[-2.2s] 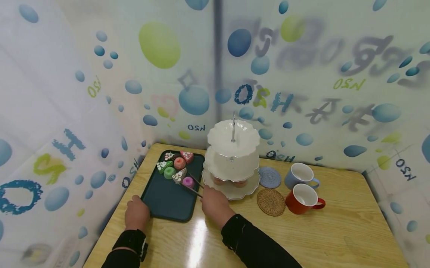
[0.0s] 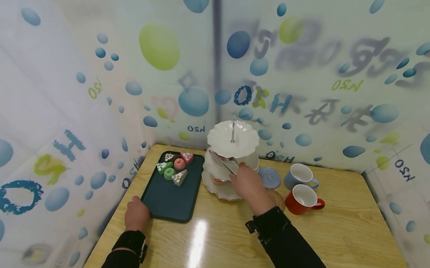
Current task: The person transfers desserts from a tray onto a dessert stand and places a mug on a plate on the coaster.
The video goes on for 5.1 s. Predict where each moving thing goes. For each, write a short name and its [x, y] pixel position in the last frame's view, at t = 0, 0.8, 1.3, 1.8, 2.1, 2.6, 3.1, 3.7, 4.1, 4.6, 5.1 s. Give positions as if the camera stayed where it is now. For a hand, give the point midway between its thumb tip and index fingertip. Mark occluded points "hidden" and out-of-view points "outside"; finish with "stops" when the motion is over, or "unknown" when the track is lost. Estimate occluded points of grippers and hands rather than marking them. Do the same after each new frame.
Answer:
metal tongs: [227, 163] [211, 172] [195, 189] [192, 188] [189, 185] [187, 181] [188, 180] [205, 186] [231, 190] [257, 175] [254, 163]
cream cake slice: [179, 177] [179, 177] [179, 177] [179, 177] [179, 177] [180, 173] [178, 173] [194, 175] [220, 176] [245, 161] hidden
right hand: [241, 172] [226, 183] [209, 198] [204, 197] [201, 193] [200, 190] [200, 189] [220, 199] [244, 205] [268, 186] [264, 175]

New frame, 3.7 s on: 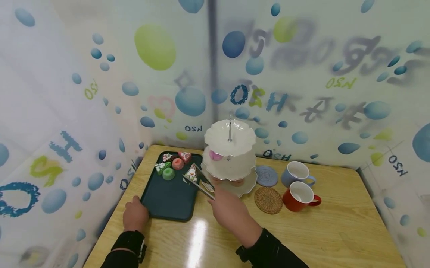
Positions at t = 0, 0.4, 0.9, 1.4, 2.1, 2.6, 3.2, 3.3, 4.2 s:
metal tongs: [204, 185] [229, 189] [255, 173] [251, 162] [250, 163] [254, 174] [227, 189] [220, 192] [187, 182]
cream cake slice: [191, 174] [217, 174] [242, 160] hidden hidden hidden hidden hidden hidden
right hand: [218, 198] [242, 203] [266, 184] [261, 173] [259, 171] [264, 185] [240, 203] [234, 204] [200, 187]

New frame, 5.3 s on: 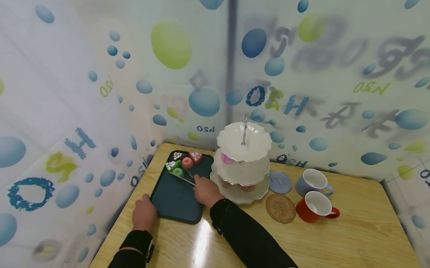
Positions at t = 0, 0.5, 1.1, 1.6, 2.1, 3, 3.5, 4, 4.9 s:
metal tongs: [187, 177] [188, 179] [205, 189] [243, 194] [268, 183] [249, 178] [249, 178] [238, 182] [208, 176]
green donut: [178, 173] [179, 176] [188, 179] [221, 180] [249, 168] [234, 168] stops
right hand: [199, 183] [202, 187] [220, 197] [256, 203] [281, 191] [261, 188] [261, 188] [253, 190] [223, 188]

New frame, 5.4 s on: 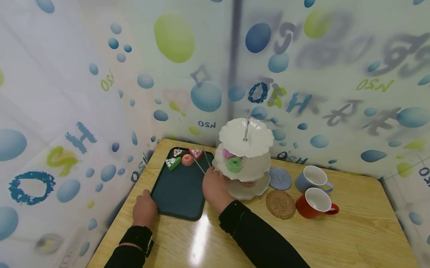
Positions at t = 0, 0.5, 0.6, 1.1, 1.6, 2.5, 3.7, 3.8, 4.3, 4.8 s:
metal tongs: [204, 164] [196, 163] [194, 165] [194, 164] [198, 176] [263, 188] [269, 177] [270, 181] [250, 195] [206, 185]
salmon-pink donut: [187, 159] [187, 159] [187, 160] [187, 159] [188, 169] [246, 169] [251, 162] stops
right hand: [216, 173] [210, 172] [208, 173] [207, 173] [211, 188] [276, 203] [280, 187] [280, 191] [262, 207] [224, 198]

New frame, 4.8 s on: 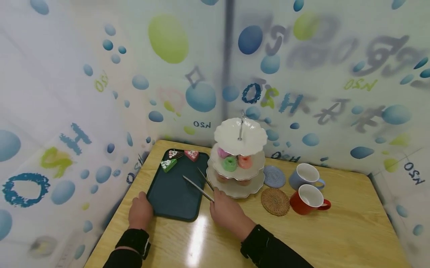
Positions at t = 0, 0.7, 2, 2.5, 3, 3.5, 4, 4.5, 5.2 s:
metal tongs: [202, 185] [200, 163] [196, 167] [203, 171] [256, 166] [289, 145] [266, 137] [270, 141] [242, 181]
pink cake slice: [191, 155] [191, 155] [186, 156] [183, 156] [228, 144] [266, 122] [248, 123] [245, 129] [245, 129]
right hand: [219, 196] [213, 172] [210, 177] [221, 186] [274, 186] [303, 161] [282, 149] [284, 154] [254, 194]

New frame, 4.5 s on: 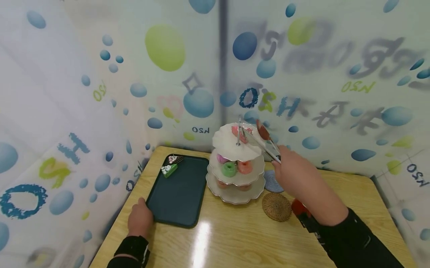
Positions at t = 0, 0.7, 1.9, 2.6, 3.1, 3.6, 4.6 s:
metal tongs: [267, 145] [240, 187] [183, 174] [176, 179] [175, 176] [205, 157] [235, 142]
green cake slice: [169, 170] [169, 170] [168, 170] [167, 175] [165, 172] [189, 147] [225, 135]
right hand: [282, 159] [252, 199] [198, 182] [189, 187] [193, 185] [222, 168] [252, 157]

